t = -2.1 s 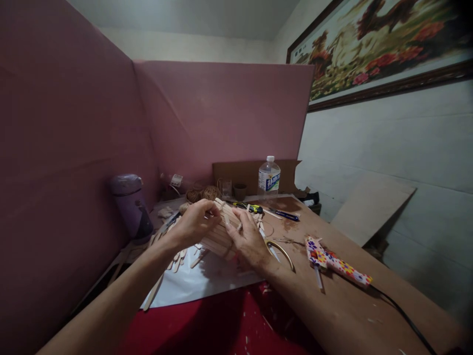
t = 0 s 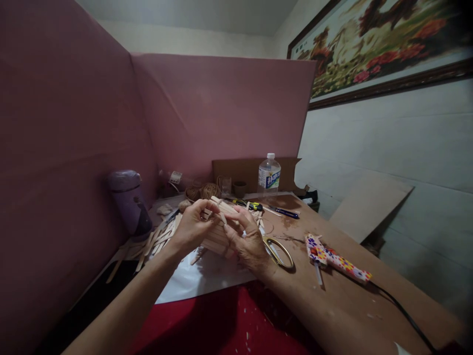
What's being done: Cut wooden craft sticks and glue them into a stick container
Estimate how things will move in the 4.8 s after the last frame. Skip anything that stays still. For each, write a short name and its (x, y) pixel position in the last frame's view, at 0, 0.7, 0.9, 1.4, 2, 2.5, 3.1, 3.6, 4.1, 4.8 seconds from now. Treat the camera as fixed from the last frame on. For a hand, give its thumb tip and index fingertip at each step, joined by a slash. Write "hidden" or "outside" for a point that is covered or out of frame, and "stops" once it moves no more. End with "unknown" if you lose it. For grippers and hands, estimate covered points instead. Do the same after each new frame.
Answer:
left hand: (222, 216)/(218, 214) (221, 218)/(218, 215) (222, 218)/(219, 215) (222, 216)/(219, 213) (222, 208)/(215, 201) (224, 220)/(219, 210) (225, 221)/(219, 212) (225, 221)/(218, 213) (224, 225)/(218, 215) (225, 227)/(218, 217)
right hand: (226, 226)/(222, 216) (227, 226)/(223, 219) (227, 225)/(223, 219) (227, 225)/(224, 218) (231, 228)/(236, 211) (230, 230)/(231, 213) (230, 232)/(228, 218) (230, 232)/(228, 217) (235, 224)/(239, 213) (237, 227)/(241, 217)

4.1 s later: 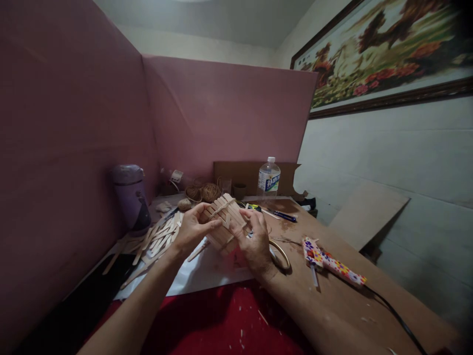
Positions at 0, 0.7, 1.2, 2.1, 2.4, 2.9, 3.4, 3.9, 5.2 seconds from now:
round craft-stick container with red interior: (225, 223) (225, 223) (224, 223) (221, 224) (221, 228) stops
right hand: (234, 222)/(238, 211) (237, 225)/(240, 215) (236, 227)/(235, 222) (238, 228)/(236, 230) (236, 228)/(232, 228) (230, 228)/(230, 231) (233, 228)/(233, 228) stops

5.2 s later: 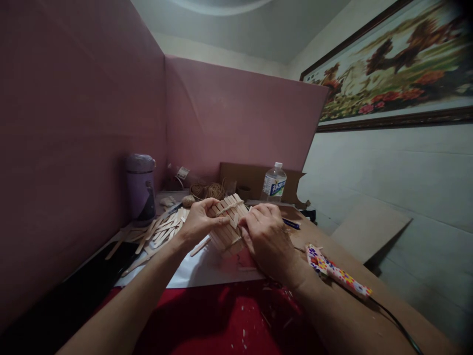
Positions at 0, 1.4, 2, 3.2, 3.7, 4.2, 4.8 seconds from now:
right hand: (242, 224)/(242, 226) (252, 219)/(249, 221) (245, 224)/(244, 226) (247, 223)/(246, 226) (250, 220)/(249, 224) stops

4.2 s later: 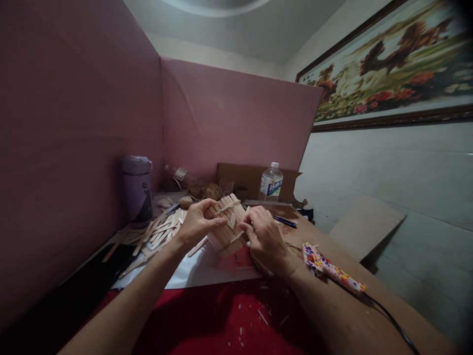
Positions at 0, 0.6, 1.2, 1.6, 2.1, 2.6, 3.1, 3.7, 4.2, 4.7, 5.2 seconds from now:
round craft-stick container with red interior: (227, 224) (228, 223) (229, 223) (225, 221) (229, 219) (231, 213) (232, 219) stops
left hand: (229, 221)/(223, 211) (230, 220)/(222, 210) (227, 210)/(223, 212) (220, 205)/(217, 211) (214, 201)/(214, 198) (232, 215)/(221, 203) (226, 211)/(217, 206) (228, 217)/(224, 205) stops
right hand: (243, 221)/(246, 228) (245, 218)/(243, 221) (257, 212)/(251, 219) (251, 218)/(244, 225) (251, 218)/(246, 220) (242, 222)/(249, 218) (242, 221)/(245, 207) stops

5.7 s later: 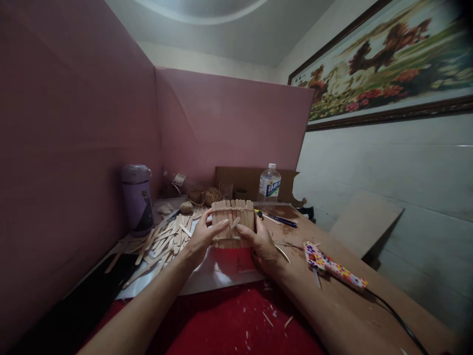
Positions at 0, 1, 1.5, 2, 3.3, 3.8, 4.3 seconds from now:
gold-handled scissors: (280, 252) (280, 252) (280, 252) (280, 252) (280, 252) (273, 242) (268, 233)
left hand: (229, 220)/(222, 209) (220, 215)/(214, 202) (221, 224)/(215, 208) (219, 224)/(213, 212) (244, 257)/(242, 261) (242, 253)/(239, 260) (243, 253)/(240, 261)
right hand: (240, 225)/(242, 208) (243, 226)/(243, 206) (244, 225)/(244, 213) (254, 220)/(250, 213) (256, 216)/(253, 226) unknown

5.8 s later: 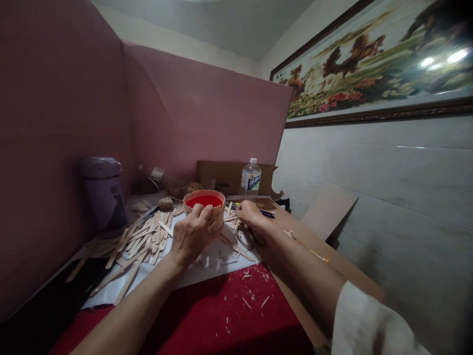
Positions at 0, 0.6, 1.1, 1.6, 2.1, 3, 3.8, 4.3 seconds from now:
round craft-stick container with red interior: (205, 210) (194, 209) (197, 210) stops
wooden craft stick: hidden (226, 203) (229, 207) (224, 220) (225, 237) hidden hidden (219, 243)
left hand: (211, 218)/(211, 207) (206, 220)/(202, 210) (205, 220)/(204, 211) (224, 222)/(226, 225) (223, 226)/(221, 236) (232, 244)/(228, 252) (226, 236)/(223, 249) (212, 219)/(207, 236)
right hand: (239, 213)/(237, 216) (223, 201)/(227, 200) (229, 217)/(230, 215) (223, 228)/(226, 232) (221, 233)/(226, 242) (229, 247)/(222, 252) (225, 249)/(225, 250) (224, 232)/(220, 239)

